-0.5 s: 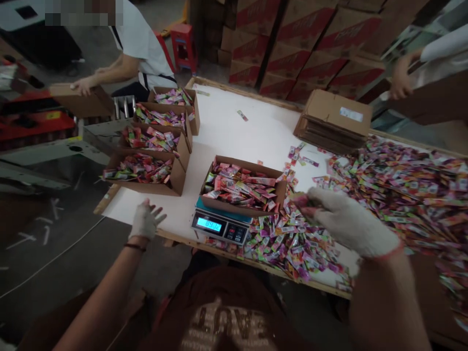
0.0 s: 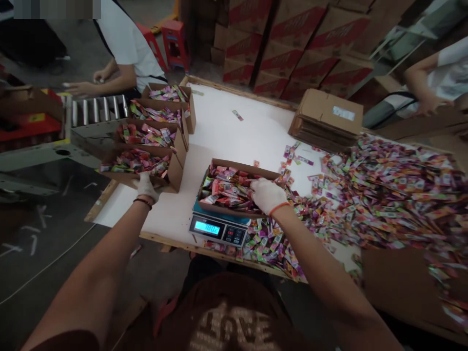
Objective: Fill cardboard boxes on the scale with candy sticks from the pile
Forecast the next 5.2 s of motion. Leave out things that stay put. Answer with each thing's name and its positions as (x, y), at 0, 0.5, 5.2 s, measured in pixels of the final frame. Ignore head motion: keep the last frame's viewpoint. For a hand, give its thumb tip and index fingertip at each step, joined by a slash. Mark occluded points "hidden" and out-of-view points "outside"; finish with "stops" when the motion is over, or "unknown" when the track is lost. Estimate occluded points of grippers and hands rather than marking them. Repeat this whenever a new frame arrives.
open cardboard box of candy sticks: (142, 167) (143, 155) (143, 155)
small bunch of candy sticks: (252, 189) (312, 201) hidden
right hand: (254, 192)/(251, 190) (328, 207)/(333, 214) (283, 205)/(289, 194)

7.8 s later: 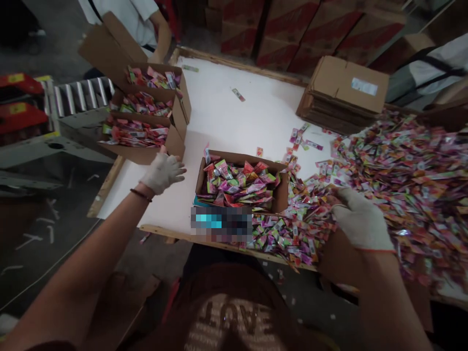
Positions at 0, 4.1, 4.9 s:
open cardboard box of candy sticks: hidden (337, 234) (230, 186)
right hand: (330, 200)/(327, 194) (352, 280)/(337, 268) (282, 205)/(300, 186)

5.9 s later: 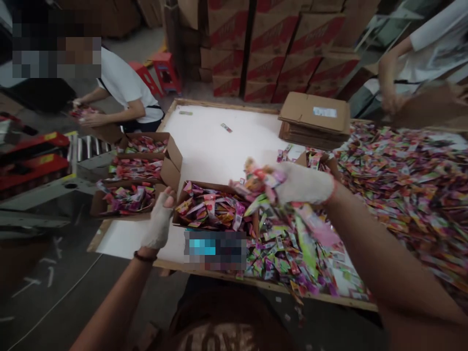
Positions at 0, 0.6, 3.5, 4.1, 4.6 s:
handful of candy sticks: (262, 185) (233, 214) hidden hidden hidden
left hand: (173, 195)/(171, 190) (147, 205)/(165, 204) (220, 289)/(217, 304) (206, 240)/(213, 242) (172, 252)/(173, 256)
right hand: (271, 198)/(268, 194) (259, 197)/(258, 176) (270, 224)/(265, 224) (269, 212)/(263, 200) (267, 237)/(264, 238)

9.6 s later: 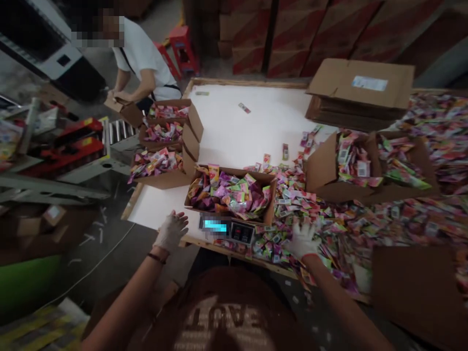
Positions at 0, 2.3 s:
left hand: (177, 210)/(183, 214) (224, 179)/(229, 179)
right hand: (286, 238)/(296, 214) (315, 189)/(310, 186)

